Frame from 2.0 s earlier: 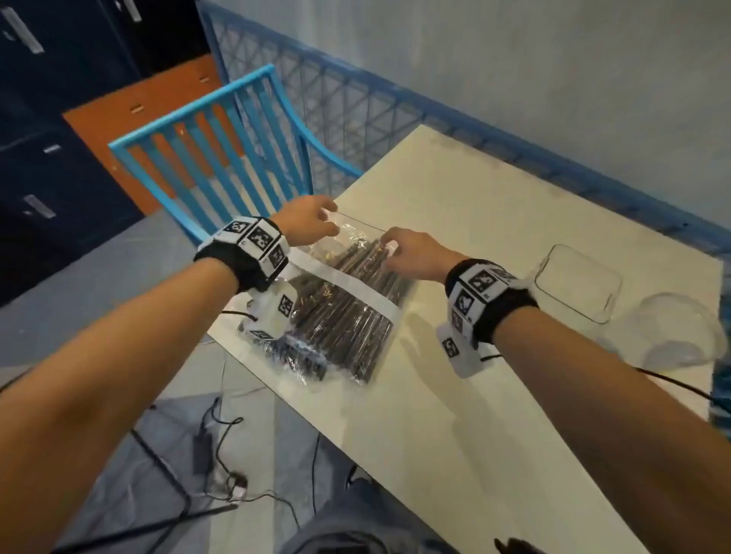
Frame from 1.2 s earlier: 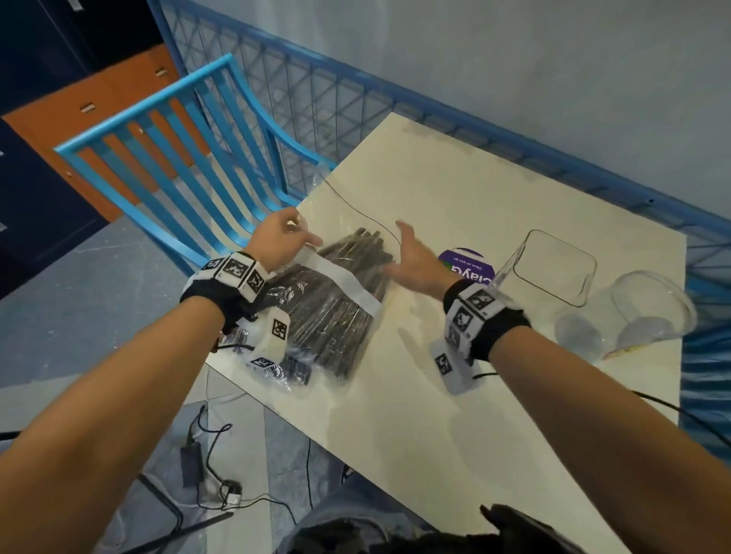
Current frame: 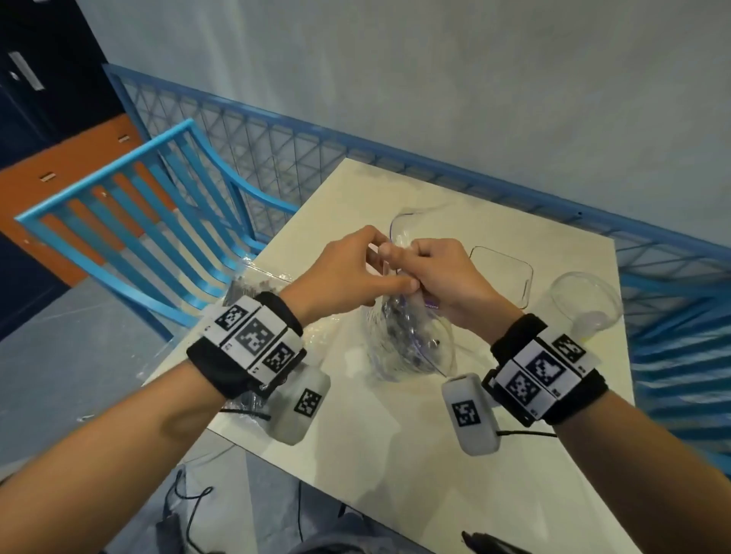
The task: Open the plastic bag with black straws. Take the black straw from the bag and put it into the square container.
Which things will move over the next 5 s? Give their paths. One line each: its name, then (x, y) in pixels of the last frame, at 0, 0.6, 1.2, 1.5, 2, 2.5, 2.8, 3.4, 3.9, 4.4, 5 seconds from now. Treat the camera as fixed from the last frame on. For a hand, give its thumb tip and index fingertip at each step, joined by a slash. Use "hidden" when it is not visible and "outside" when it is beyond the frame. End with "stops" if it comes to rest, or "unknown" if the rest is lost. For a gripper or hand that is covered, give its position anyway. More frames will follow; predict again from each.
clear plastic bag of black straws: (408, 326) (398, 319) (377, 313) (364, 313) (374, 319) (395, 332) (411, 329) (419, 337) (420, 339) (415, 326) (412, 321)
left hand: (416, 281)/(395, 252) (392, 250)/(390, 225) (365, 252)/(357, 243) (319, 300)/(335, 224) (353, 340)/(346, 242) (389, 319)/(366, 307) (394, 321)/(373, 235) (411, 331)/(400, 296) (409, 352)/(400, 305) (423, 335)/(397, 295) (400, 333)/(392, 291)
right hand: (381, 248)/(402, 271) (416, 262)/(412, 268) (408, 276)/(403, 228) (436, 271)/(418, 234) (419, 330)/(418, 272) (400, 336)/(424, 265) (426, 342)/(434, 265) (474, 309)/(455, 308) (477, 292)/(453, 301) (410, 332)/(430, 294) outside

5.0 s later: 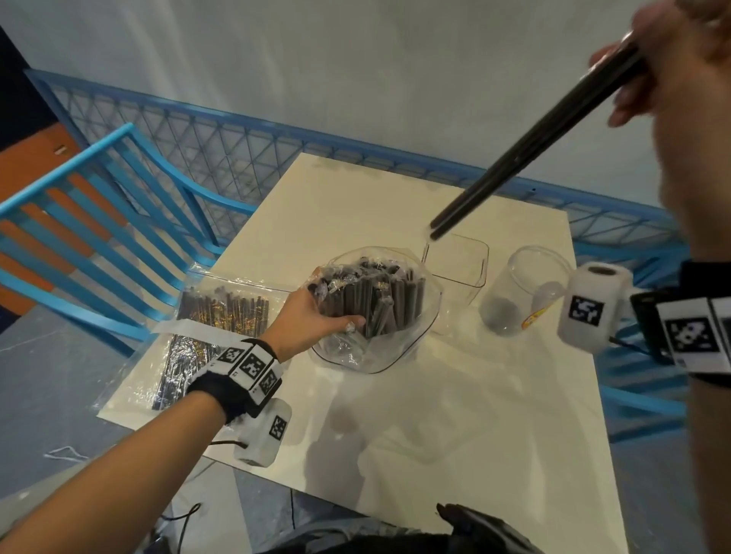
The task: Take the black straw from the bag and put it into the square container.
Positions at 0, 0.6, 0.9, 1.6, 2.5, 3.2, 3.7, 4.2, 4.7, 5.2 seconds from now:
clear plastic bag of black straws: (373, 311) (373, 312) (377, 309) (373, 303) (376, 303) (370, 305) (362, 306) stops
bunch of black straws: (537, 139) (443, 254) (447, 236) (447, 236) hidden hidden hidden hidden hidden hidden
bunch of black straws: hidden hidden hidden hidden hidden hidden hidden (378, 264) (435, 212) (515, 133)
left hand: (363, 324)/(351, 283) (368, 325)/(352, 284) (370, 322)/(351, 279) (373, 319)/(360, 280) (366, 318)/(355, 289) (369, 317)/(355, 279) (354, 313)/(334, 249) (356, 321)/(338, 257) (356, 317)/(340, 266) (358, 319)/(339, 269)
right hand: outside/(640, 36) (437, 216)/(446, 217) (458, 209)/(456, 197) (393, 257)/(395, 250) (432, 218)/(442, 218) (393, 270)/(392, 267) (377, 285)/(381, 270) (377, 254)/(382, 249) (454, 175)/(450, 164) (549, 88)/(549, 79)

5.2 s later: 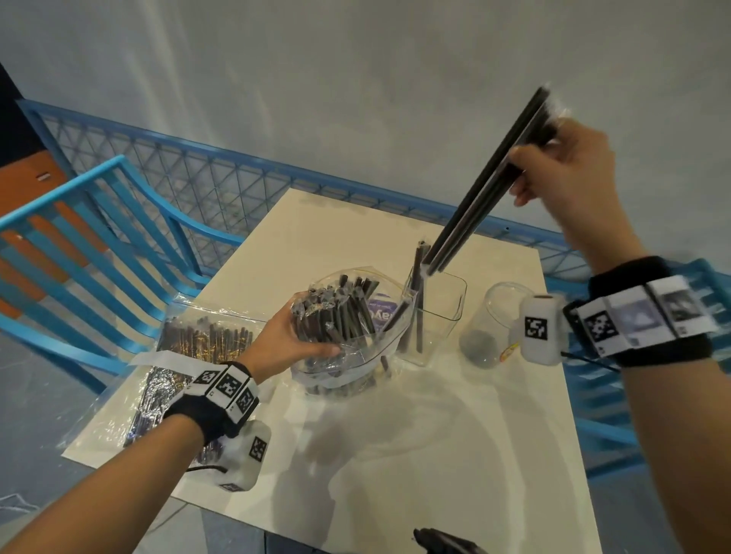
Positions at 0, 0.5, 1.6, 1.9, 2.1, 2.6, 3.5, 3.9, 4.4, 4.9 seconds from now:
bunch of black straws: (485, 185) (418, 294) (425, 288) hidden hidden hidden hidden hidden hidden hidden
bunch of black straws: hidden hidden hidden (390, 278) (448, 199) (424, 294) hidden hidden hidden hidden
bunch of black straws: hidden hidden hidden hidden hidden hidden hidden hidden (390, 276) (461, 256)
left hand: (343, 351)/(325, 302) (342, 354)/(325, 302) (339, 356)/(326, 308) (339, 355)/(328, 309) (338, 354)/(327, 307) (337, 354)/(325, 309) (339, 354)/(330, 315) stops
right hand: (513, 149)/(512, 142) (424, 269)/(427, 269) (350, 316)/(360, 310) (392, 247)/(393, 233) (470, 157)/(473, 146) (421, 258)/(426, 257) (361, 308)/(362, 313) (347, 301)/(356, 289) (397, 242)/(405, 236) (471, 208)/(478, 210)

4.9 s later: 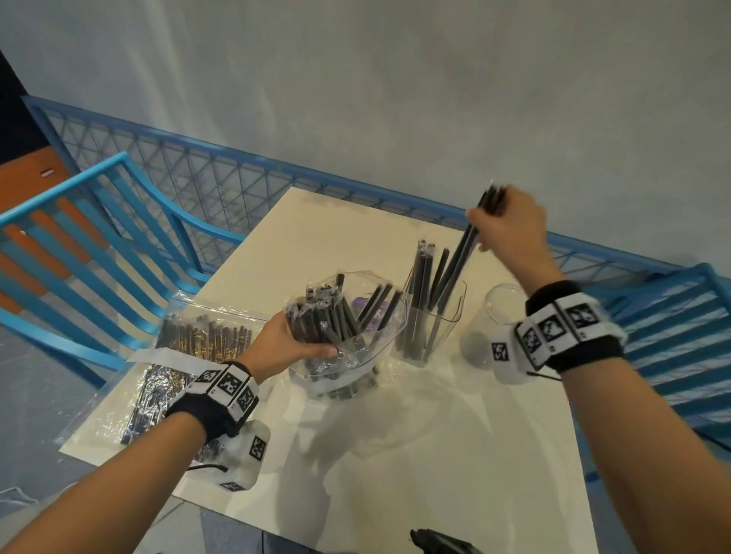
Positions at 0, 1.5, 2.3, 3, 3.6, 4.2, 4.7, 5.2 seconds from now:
bunch of black straws: hidden (366, 308) (499, 178) (440, 296) hidden hidden hidden hidden
bunch of black straws: hidden hidden hidden hidden hidden (371, 311) (365, 321) (392, 286)
right hand: (471, 209)/(478, 211) (353, 307)/(357, 304) (502, 127)/(509, 134) (448, 266)/(459, 260) (356, 325)/(368, 336) (359, 301)/(360, 297) (363, 340)/(351, 322) (381, 267)/(387, 260)

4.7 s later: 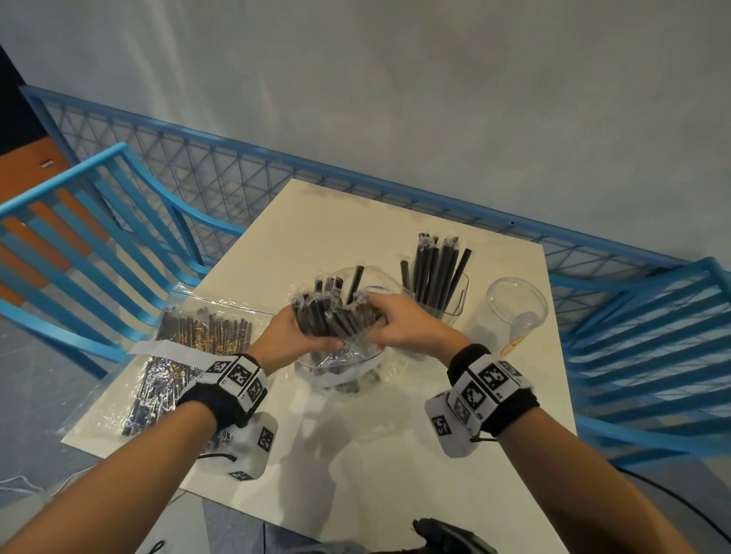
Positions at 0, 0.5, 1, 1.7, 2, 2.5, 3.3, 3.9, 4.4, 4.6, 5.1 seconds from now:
bunch of black straws: (365, 314) (393, 279) (489, 220) (443, 288) hidden hidden hidden hidden hidden hidden hidden
right hand: (364, 334)/(352, 315) (383, 259)/(388, 252) (494, 175)/(499, 182) (437, 273)/(451, 250) (393, 266)/(389, 249) (422, 257)/(423, 239) (416, 261)/(404, 230) (426, 256)/(438, 239) (329, 339)/(335, 318) (334, 319)/(332, 314) (349, 299)/(356, 291)

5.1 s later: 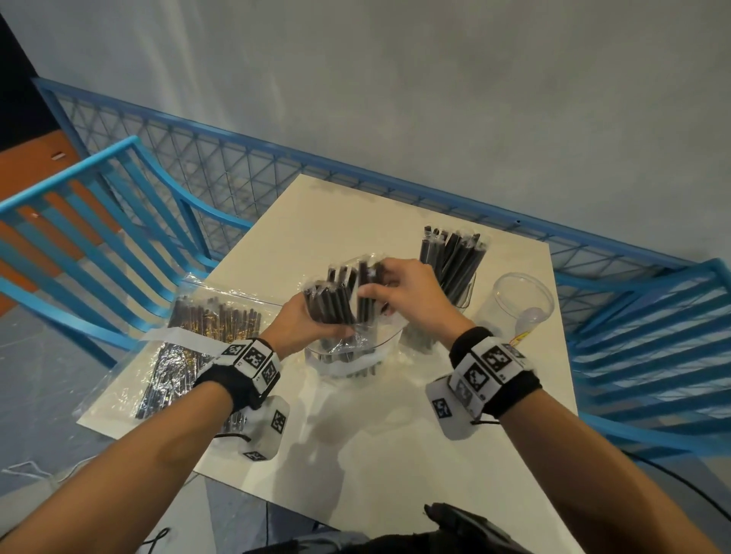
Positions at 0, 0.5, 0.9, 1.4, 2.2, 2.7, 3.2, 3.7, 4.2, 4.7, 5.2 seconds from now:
bunch of black straws: (368, 295) (439, 216) (445, 280) (446, 287) hidden hidden hidden hidden hidden hidden hidden
bunch of black straws: hidden hidden hidden hidden (394, 271) (468, 250) (441, 292) hidden hidden hidden hidden
bunch of black straws: hidden hidden hidden hidden hidden hidden hidden (368, 294) (361, 290) (497, 187) (438, 292)
left hand: (353, 334)/(345, 300) (351, 335)/(337, 302) (350, 335)/(338, 301) (351, 335)/(337, 300) (345, 337)/(337, 308) (348, 338)/(335, 306) (344, 338)/(335, 309) (343, 338)/(336, 308) (339, 338)/(333, 310) stops
right hand: (359, 289)/(366, 282) (458, 148)/(465, 152) (442, 240)/(447, 236) (453, 240)/(465, 227) (389, 246)/(393, 240) (472, 215)/(479, 212) (436, 280)/(445, 274) (384, 277)/(379, 275) (354, 277)/(358, 279) (507, 139)/(509, 148) (433, 277)/(438, 277)

